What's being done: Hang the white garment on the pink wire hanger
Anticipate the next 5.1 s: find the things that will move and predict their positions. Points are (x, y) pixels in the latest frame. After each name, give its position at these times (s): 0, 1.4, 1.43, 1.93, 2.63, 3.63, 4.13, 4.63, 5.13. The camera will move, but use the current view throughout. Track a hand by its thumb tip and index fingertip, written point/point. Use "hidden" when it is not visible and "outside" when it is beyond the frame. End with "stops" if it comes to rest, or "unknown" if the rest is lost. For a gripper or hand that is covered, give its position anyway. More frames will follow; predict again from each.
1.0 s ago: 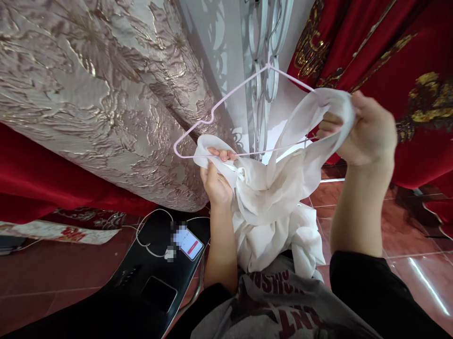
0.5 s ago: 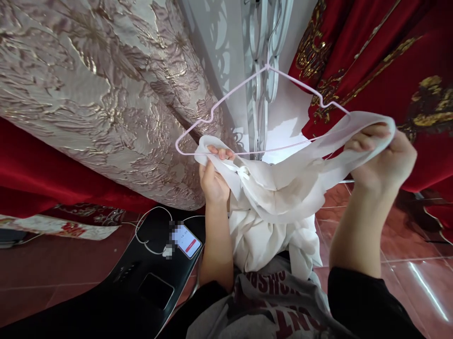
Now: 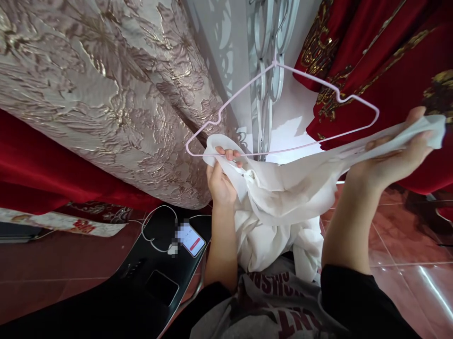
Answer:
white garment: (280, 201) (268, 199) (268, 199) (276, 197) (272, 198) (267, 195) (267, 197) (269, 197) (272, 206)
pink wire hanger: (275, 64) (274, 67) (274, 67) (266, 68) (269, 66) (272, 68) stops
right hand: (422, 134)/(415, 124) (306, 139)/(301, 140) (315, 138)/(310, 137) (377, 99)/(371, 94) (344, 96)/(333, 99) (260, 140)/(258, 140) (264, 145)/(262, 148) (264, 147)/(263, 149) (262, 149)/(260, 149)

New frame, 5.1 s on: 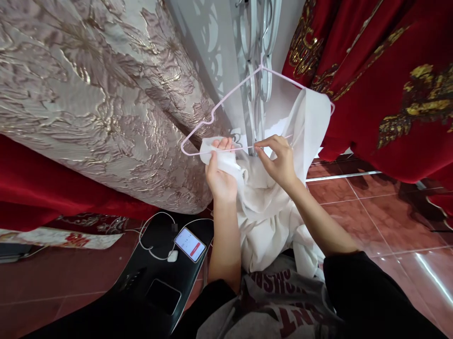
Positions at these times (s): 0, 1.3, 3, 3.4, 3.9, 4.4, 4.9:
white garment: (269, 205) (276, 198) (263, 201) (268, 196) (273, 196) (272, 195) (265, 198)
left hand: (214, 150)/(219, 146) (206, 144)/(213, 150) unknown
right hand: (255, 149)/(253, 149) (386, 124)/(367, 123) (288, 140)/(279, 146) (360, 117)/(351, 115) (365, 90)/(351, 86) (361, 74)/(350, 82) (294, 109)/(291, 125)

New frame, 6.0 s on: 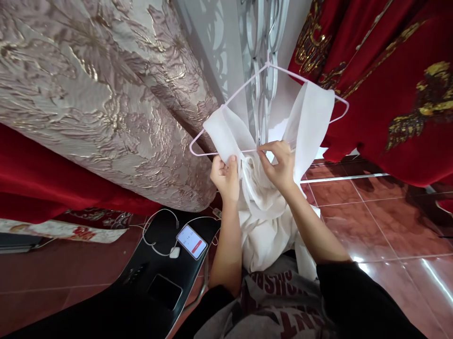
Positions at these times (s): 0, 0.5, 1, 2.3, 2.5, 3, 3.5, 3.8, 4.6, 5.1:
white garment: (268, 200) (269, 200) (269, 197) (272, 199) (272, 199) (278, 195) (270, 206) (263, 205) (268, 201) (277, 197)
left hand: (233, 156)/(232, 157) (238, 153)/(236, 155) (211, 118)/(217, 114) (219, 151)/(214, 154) (217, 150)/(212, 153) (217, 147)/(213, 152) (227, 152)/(223, 153) (193, 156)/(194, 150) (218, 121)/(215, 123) (213, 120)/(213, 126)
right hand: (260, 152)/(257, 153) (261, 151)/(258, 153) (260, 151)/(258, 152) (329, 108)/(323, 118) (310, 110)/(305, 123) (410, 82)/(395, 84) (293, 137)/(281, 141) (300, 135)/(287, 139) (317, 127)/(299, 132) (399, 79)/(373, 98)

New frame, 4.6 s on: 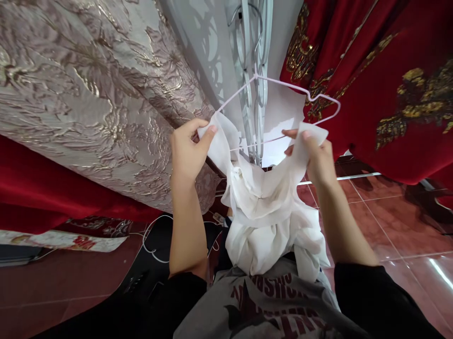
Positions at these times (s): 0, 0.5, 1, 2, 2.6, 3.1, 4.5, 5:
white garment: (263, 203) (272, 199) (275, 200) (264, 199) (265, 198) (266, 203) (263, 201) (262, 200)
left hand: (214, 128)/(210, 130) (208, 128)/(209, 133) (214, 129)/(214, 137) (213, 128)/(212, 133) (204, 155)/(188, 149) (239, 157)/(237, 159) (216, 126)/(226, 131) (182, 156)/(181, 152)
right hand: (307, 131)/(291, 136) (378, 86)/(357, 103) (386, 76)/(364, 86) (304, 139)/(301, 135) (249, 147)/(247, 146) (255, 154)/(252, 156) stops

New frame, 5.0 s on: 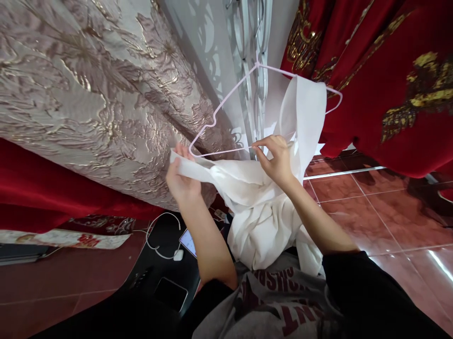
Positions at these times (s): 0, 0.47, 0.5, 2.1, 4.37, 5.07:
white garment: (263, 196) (265, 200) (265, 200) (269, 203) (274, 195) (266, 194)
left hand: (180, 152)/(179, 149) (210, 151)/(220, 155) (210, 151)/(220, 155) (229, 150)/(230, 155) (211, 116)/(198, 140) (213, 116)/(201, 126)
right hand: (255, 148)/(253, 149) (300, 133)/(301, 115) (307, 126)/(309, 110) unknown

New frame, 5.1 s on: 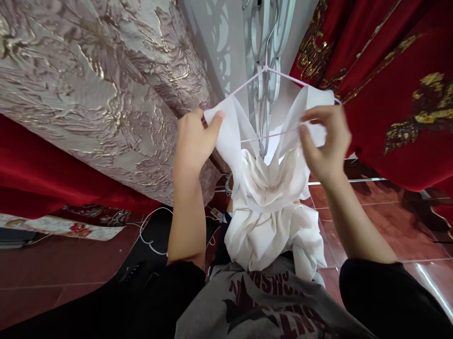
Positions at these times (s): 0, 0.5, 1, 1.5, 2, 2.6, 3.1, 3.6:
white garment: (268, 196) (267, 198) (269, 197) (267, 197) (270, 204) (272, 200) (278, 196) (270, 207)
left hand: (223, 114)/(210, 124) (227, 150)/(219, 143) (234, 135)/(238, 138) (177, 142)/(172, 131) (218, 151)/(220, 152) (219, 151)/(221, 154) (218, 150)/(219, 151) (226, 152)/(229, 151)
right hand: (301, 127)/(301, 117) (263, 147)/(262, 148) (264, 149)/(264, 151) (264, 149)/(264, 151) (263, 155)/(259, 153) (322, 109)/(316, 124) (401, 75)/(360, 88) (289, 146)/(274, 143)

